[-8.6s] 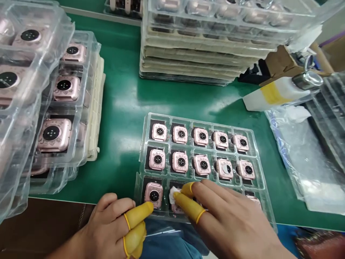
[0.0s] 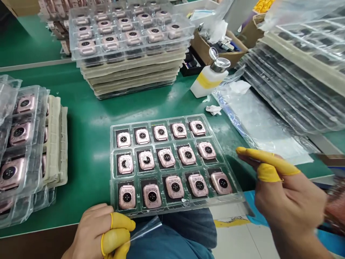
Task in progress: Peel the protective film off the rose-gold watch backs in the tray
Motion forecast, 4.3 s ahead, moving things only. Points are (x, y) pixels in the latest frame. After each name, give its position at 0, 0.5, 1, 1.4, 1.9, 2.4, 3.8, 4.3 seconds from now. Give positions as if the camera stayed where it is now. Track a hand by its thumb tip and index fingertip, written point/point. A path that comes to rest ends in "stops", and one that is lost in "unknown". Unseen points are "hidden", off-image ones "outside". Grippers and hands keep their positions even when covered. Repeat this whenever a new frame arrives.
clear plastic film strip: (144, 229) (153, 217) (179, 222) (181, 227) (172, 225) (153, 213) (157, 205) (158, 206)
clear tray of rose-gold watches: (170, 163) (164, 152) stops
left hand: (122, 231)/(129, 242) (128, 220)/(137, 227) (153, 227)/(162, 237) (153, 225)/(158, 234) (148, 223)/(153, 232) (137, 214)/(144, 219) (139, 210)/(145, 209) (140, 212)/(145, 213)
right hand: (259, 162)/(250, 147) (227, 142)/(211, 134) (209, 219)/(202, 201) (194, 224)/(184, 224) (182, 225)/(171, 214) (170, 199)/(164, 211) (153, 175)/(146, 179) (150, 175)/(146, 180)

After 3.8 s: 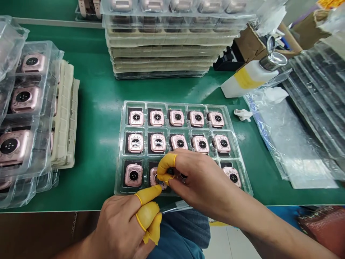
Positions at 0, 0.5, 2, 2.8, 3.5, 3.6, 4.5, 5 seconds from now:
clear plastic film strip: (175, 208) (175, 208) (197, 217) (198, 219) (210, 207) (210, 206) (212, 209) (210, 210)
left hand: (154, 211)/(160, 209) (154, 212)/(157, 213) (166, 211)/(176, 219) (175, 210)/(181, 219) (179, 208)/(193, 202) (179, 209)/(192, 203) (178, 206)/(194, 205) (177, 206)/(190, 204)
right hand: (170, 174)/(162, 177) (167, 174)/(164, 178) (205, 215)/(201, 206) (213, 210)/(215, 222) (200, 168)/(200, 175) (200, 168)/(201, 175) (198, 169)/(198, 177) (205, 169)/(201, 173)

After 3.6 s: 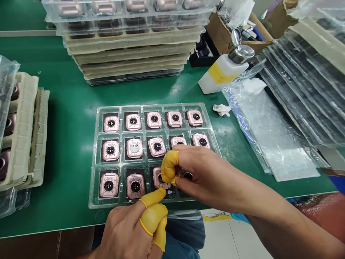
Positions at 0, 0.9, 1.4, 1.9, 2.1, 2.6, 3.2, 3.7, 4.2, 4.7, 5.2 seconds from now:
clear plastic film strip: (182, 214) (185, 217) (183, 218) (181, 217) (182, 220) (194, 232) (209, 238) (206, 233) (211, 240) (208, 236) (204, 233)
left hand: (152, 220)/(164, 212) (152, 217)/(168, 214) (151, 217)/(165, 213) (152, 218)/(164, 219) (152, 217)/(165, 214) (161, 222)/(178, 224) (181, 223)/(185, 229) (178, 220)/(182, 238) (186, 231)/(188, 237) (182, 224)/(185, 238) (178, 223)/(183, 238)
right hand: (174, 173)/(174, 181) (173, 174)/(171, 184) (179, 174)/(174, 179) (167, 172)/(170, 183) (170, 169)/(170, 181) (217, 236)/(208, 236) (226, 235)/(223, 224) (230, 236)/(227, 231) (238, 242)/(230, 230) (239, 228)/(243, 247) (235, 234)/(235, 249)

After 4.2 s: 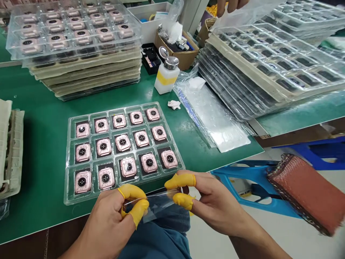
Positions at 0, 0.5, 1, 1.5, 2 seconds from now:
clear plastic film strip: (158, 202) (157, 200) (156, 199) (165, 190) (160, 183)
left hand: (143, 201)/(147, 207) (142, 198)/(146, 209) (140, 198)/(145, 210) (149, 198)/(154, 196) (143, 188)/(150, 187)
right hand: (173, 197)/(168, 190) (175, 188)/(171, 197) (173, 193)/(169, 201) (160, 158)/(156, 162) (168, 157)/(165, 159)

